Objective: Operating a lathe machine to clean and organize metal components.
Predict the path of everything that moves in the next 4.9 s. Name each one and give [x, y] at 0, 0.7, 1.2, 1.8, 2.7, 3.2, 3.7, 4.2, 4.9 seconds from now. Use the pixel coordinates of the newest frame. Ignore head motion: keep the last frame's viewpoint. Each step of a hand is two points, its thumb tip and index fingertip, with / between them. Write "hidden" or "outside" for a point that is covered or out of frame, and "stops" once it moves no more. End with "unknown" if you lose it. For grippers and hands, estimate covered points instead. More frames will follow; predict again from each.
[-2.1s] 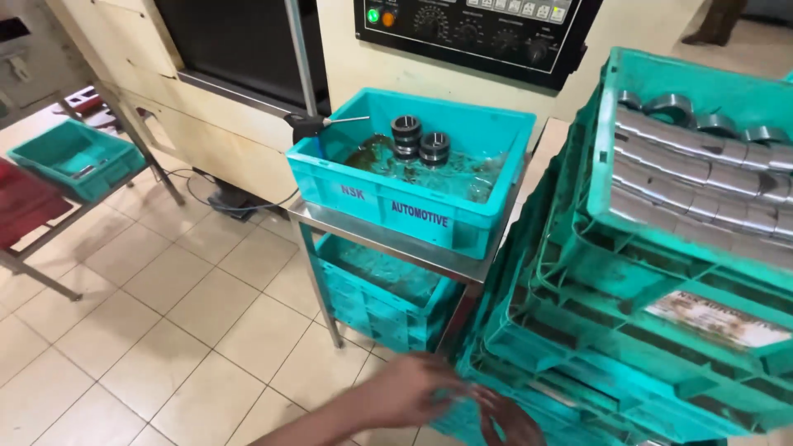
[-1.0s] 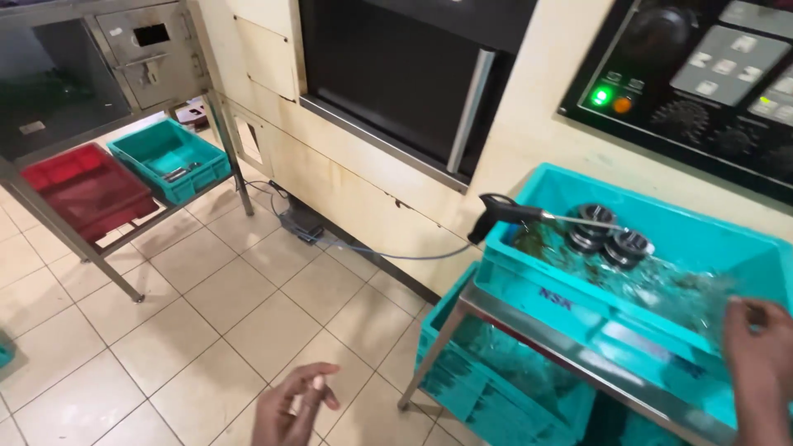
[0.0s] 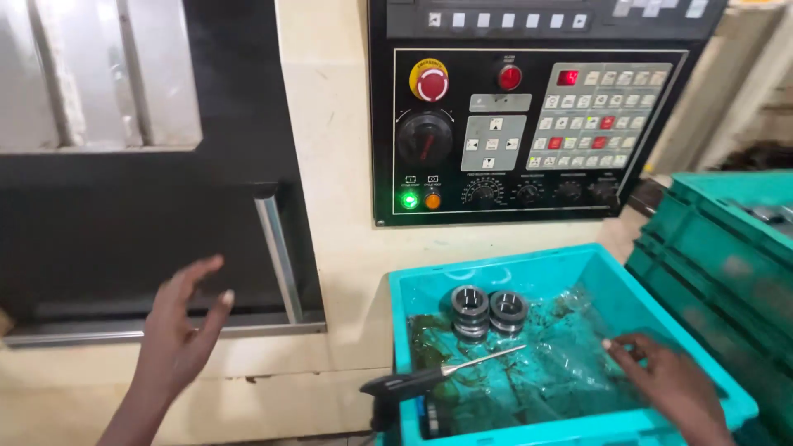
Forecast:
black sliding lathe door with window and metal handle: [143, 173] [169, 163] [198, 156] [244, 157] [215, 156] [219, 148] [230, 156] [233, 161] [231, 164]
left hand: [226, 303]/[215, 271] [283, 182]/[299, 185] [273, 176]/[287, 179] [269, 178]/[283, 179] [274, 185]/[285, 177] stops
right hand: [606, 352]/[619, 350] [615, 358]/[635, 353] [578, 363]/[592, 350] [576, 354]/[595, 345] [596, 361]/[615, 357] [590, 358]/[609, 353] [584, 358]/[602, 352] stops

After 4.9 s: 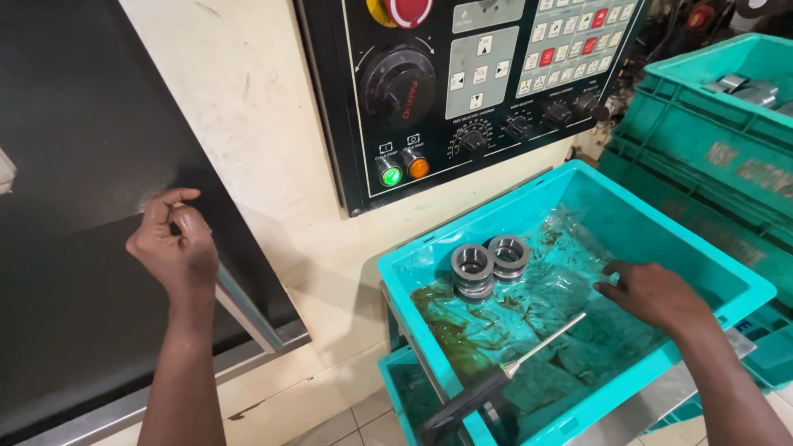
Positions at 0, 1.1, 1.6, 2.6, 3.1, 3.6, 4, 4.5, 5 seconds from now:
black sliding lathe door with window and metal handle: [99, 204] [101, 216] [98, 217] [102, 220] [103, 224] [102, 227] [101, 229] [108, 228] [108, 229]

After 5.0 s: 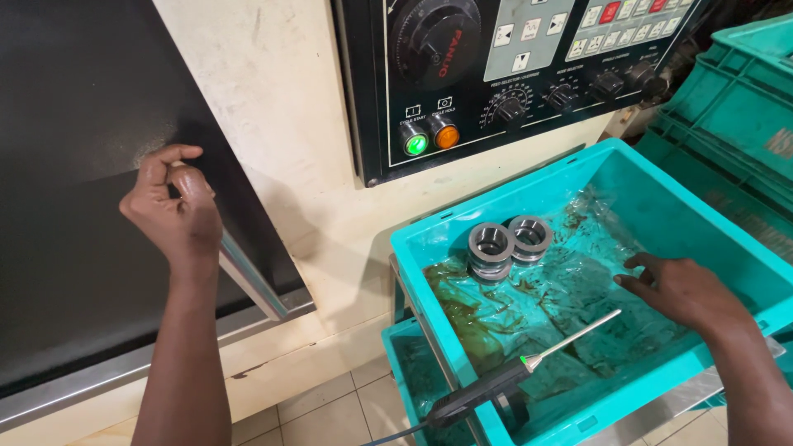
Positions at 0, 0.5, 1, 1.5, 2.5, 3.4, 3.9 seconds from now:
black sliding lathe door with window and metal handle: [102, 183] [105, 187] [107, 192] [88, 181] [21, 138] [14, 127] [15, 135]
right hand: [619, 281]/[633, 268] [620, 281]/[634, 268] [622, 285]/[633, 272] [621, 284]/[632, 271] [610, 278]/[618, 264] stops

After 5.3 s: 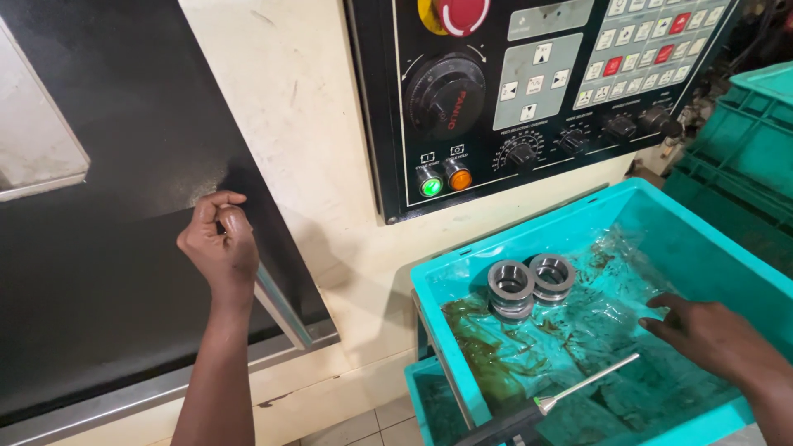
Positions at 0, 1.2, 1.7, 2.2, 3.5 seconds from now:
black sliding lathe door with window and metal handle: [118, 198] [134, 210] [135, 217] [129, 211] [0, 141]
left hand: [222, 211]/[240, 201] [222, 211]/[238, 201] [221, 210]/[238, 202] [220, 210]/[233, 201] [97, 226]/[117, 221]
right hand: [647, 325]/[658, 310] [651, 330]/[658, 312] [652, 329]/[661, 314] [652, 332]/[657, 315] [633, 320]/[637, 303]

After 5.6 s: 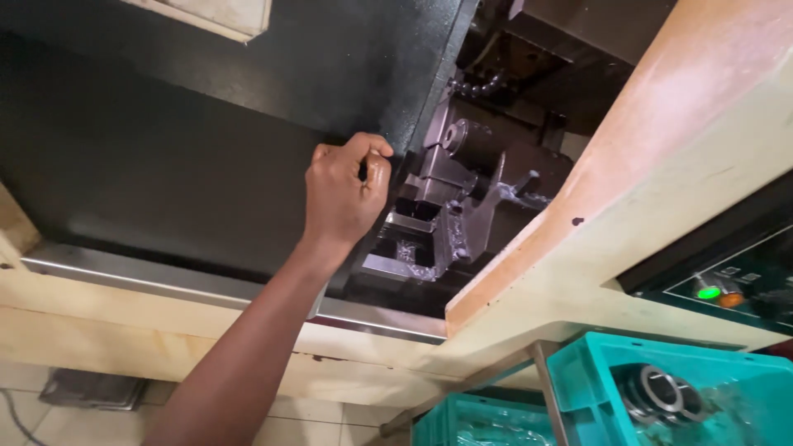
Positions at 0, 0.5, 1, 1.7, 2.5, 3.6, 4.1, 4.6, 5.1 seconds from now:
black sliding lathe door with window and metal handle: [223, 136] [233, 115] [309, 68] [322, 53] [325, 85] [325, 119] [327, 126] [325, 143] [309, 158]
left hand: [376, 152]/[384, 152] [370, 150]/[380, 149] [352, 148]/[362, 145] [313, 140]/[319, 147] [310, 162]/[322, 155] [299, 164]/[314, 162] [296, 166]/[314, 161] [297, 162]/[314, 163] [276, 151]/[294, 154]

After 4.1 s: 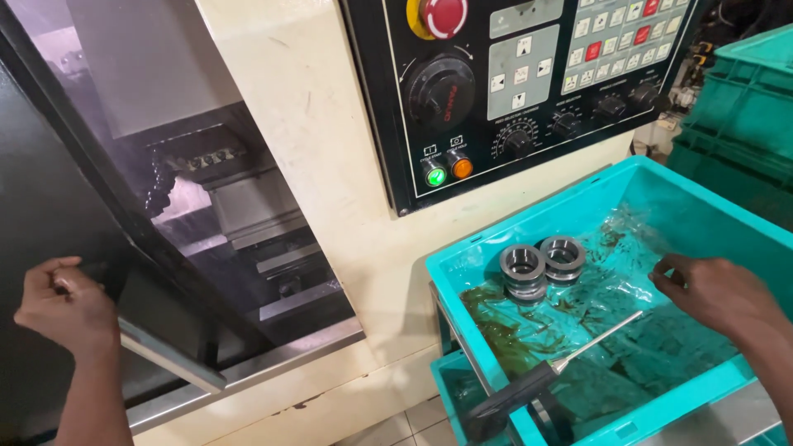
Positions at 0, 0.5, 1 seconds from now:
black sliding lathe door with window and metal handle: [68, 242] [78, 254] [98, 267]

